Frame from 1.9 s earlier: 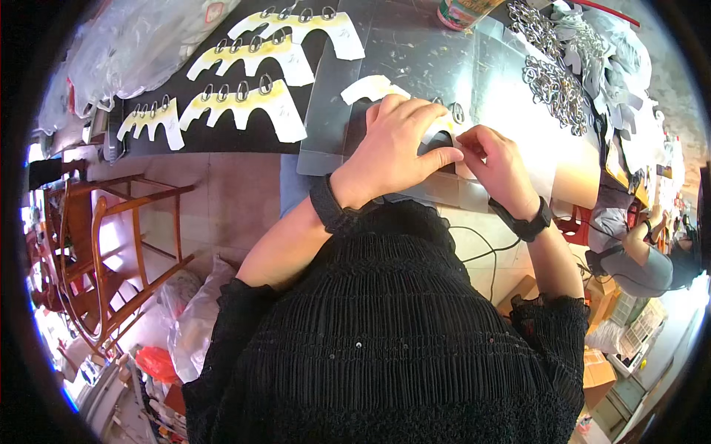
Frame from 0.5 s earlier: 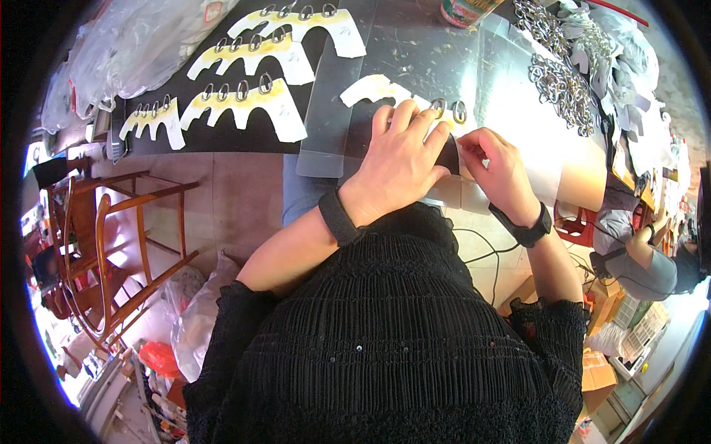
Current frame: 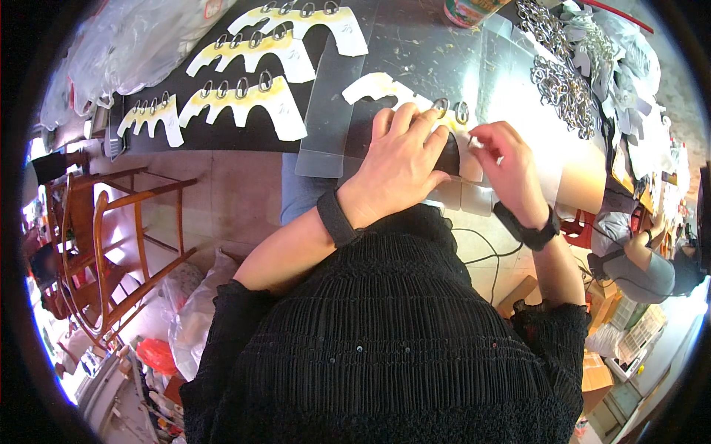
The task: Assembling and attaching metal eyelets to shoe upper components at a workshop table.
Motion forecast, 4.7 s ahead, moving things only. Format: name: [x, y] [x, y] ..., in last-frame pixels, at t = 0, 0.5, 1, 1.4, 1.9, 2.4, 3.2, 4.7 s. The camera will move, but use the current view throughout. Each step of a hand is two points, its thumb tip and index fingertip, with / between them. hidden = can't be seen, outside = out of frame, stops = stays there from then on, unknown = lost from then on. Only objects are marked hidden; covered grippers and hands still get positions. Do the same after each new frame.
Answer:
left hand: [440, 177]/[448, 129] [439, 180]/[446, 135] [439, 179]/[446, 134] [440, 181]/[448, 135] [438, 182]/[445, 137] [437, 190]/[444, 144] [440, 191]/[442, 142] [439, 181]/[445, 133]
right hand: [475, 153]/[471, 142] [495, 133]/[494, 114] [484, 140]/[488, 131] [483, 106]/[480, 96] [448, 101]/[449, 93] [447, 99]/[448, 96] [445, 97]/[445, 92] [445, 95]/[445, 90]

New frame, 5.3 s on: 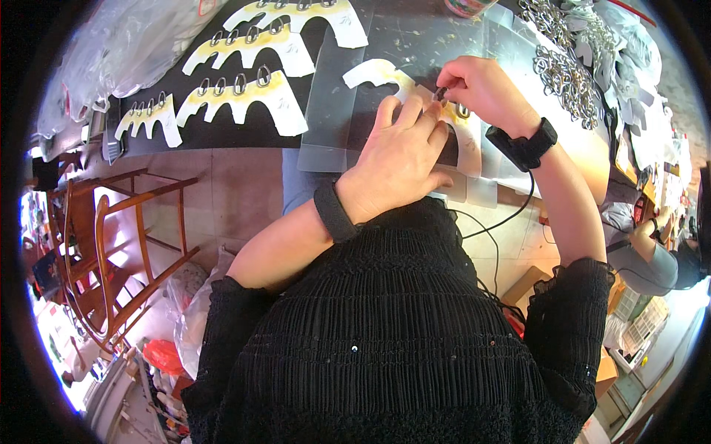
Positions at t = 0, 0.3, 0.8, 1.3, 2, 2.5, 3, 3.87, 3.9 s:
left hand: [444, 178]/[445, 125] [447, 178]/[446, 122] [445, 173]/[446, 118] [445, 172]/[446, 117] [452, 175]/[444, 116] [454, 176]/[445, 114] [428, 174]/[422, 121] [422, 178]/[416, 124] [422, 178]/[416, 124]

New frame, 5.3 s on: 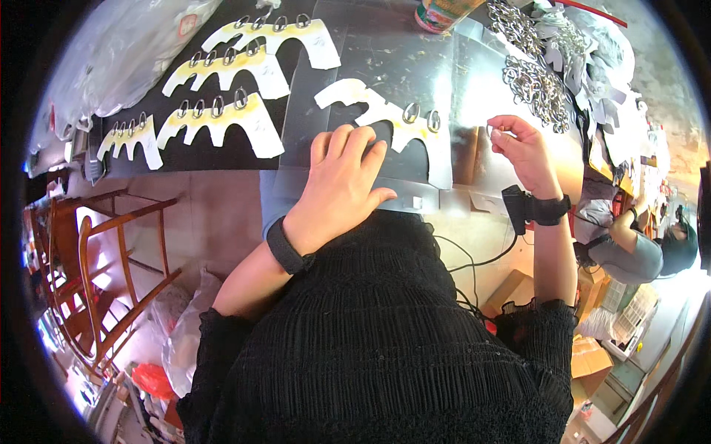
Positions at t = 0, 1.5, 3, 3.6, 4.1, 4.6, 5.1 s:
oval metal eyelet ring: [490, 132] [392, 99] stops
left hand: [387, 194]/[384, 146] [391, 180]/[387, 133] [399, 176]/[395, 123] [403, 172]/[396, 119] [404, 166]/[396, 115] [406, 165]/[393, 119] [403, 165]/[391, 118]
right hand: [493, 134]/[488, 122] [400, 93]/[399, 92] [397, 93]/[401, 89] [399, 94]/[403, 90] [398, 94]/[403, 88] [499, 59]/[499, 61] [507, 30]/[505, 30]

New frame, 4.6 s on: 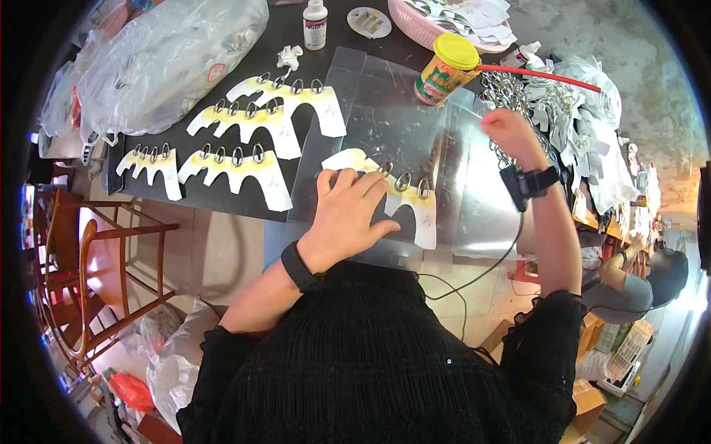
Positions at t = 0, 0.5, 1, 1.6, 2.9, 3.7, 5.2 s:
oval metal eyelet ring: hidden hidden [511, 106] [445, 138] [372, 152] stops
right hand: [485, 127]/[484, 128] [496, 93]/[495, 93] [515, 106]/[512, 98] [454, 132]/[446, 126] [379, 150]/[377, 145] [378, 151]/[376, 146] [383, 153]/[381, 150]

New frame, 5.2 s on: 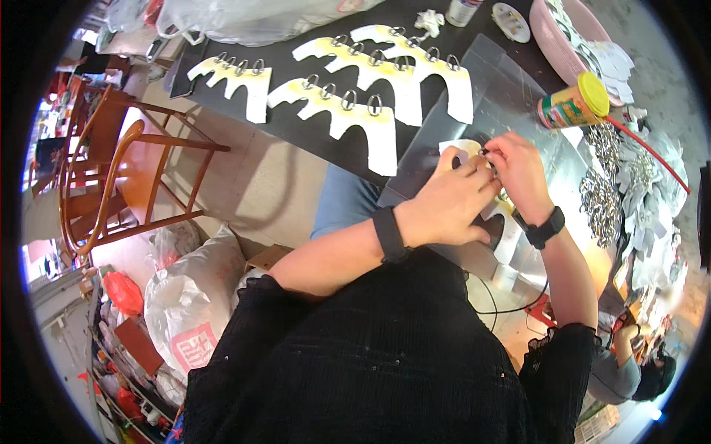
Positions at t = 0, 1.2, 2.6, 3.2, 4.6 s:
right hand: [494, 154]/[492, 150] [497, 154]/[493, 150] [494, 149]/[493, 143] [504, 164]/[503, 151] [501, 172]/[490, 156]

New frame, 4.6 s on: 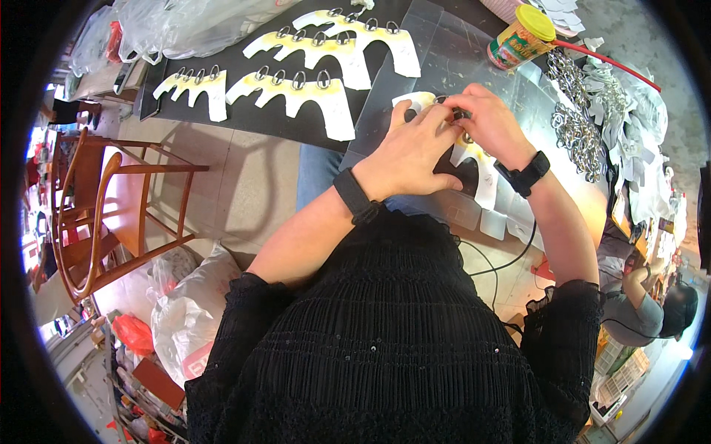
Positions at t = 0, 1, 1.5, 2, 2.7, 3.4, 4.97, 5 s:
white shoe upper piece with yellow glue: [462, 144] [462, 144] [462, 144] [462, 144] [458, 131] [486, 140] hidden hidden
oval metal eyelet ring: hidden hidden hidden hidden [472, 134] [487, 142] hidden hidden
oval metal eyelet ring: [459, 115] [458, 116] [458, 116] [459, 116] [454, 119] [466, 130] hidden hidden
oval metal eyelet ring: [441, 100] [441, 100] [441, 100] [441, 100] [440, 102] [451, 116] hidden hidden
left hand: [452, 183]/[466, 125] [434, 179]/[441, 131] [434, 183]/[436, 142] [434, 184]/[437, 143] [424, 147]/[415, 112] [441, 161]/[431, 126] [521, 240]/[506, 226] [516, 234]/[499, 221]
right hand: [464, 120]/[449, 107] [462, 121]/[451, 100] [462, 121]/[453, 118] [465, 122]/[463, 106] [493, 183]/[502, 166] [510, 185]/[513, 175] [586, 209]/[578, 214] [573, 205]/[566, 211]

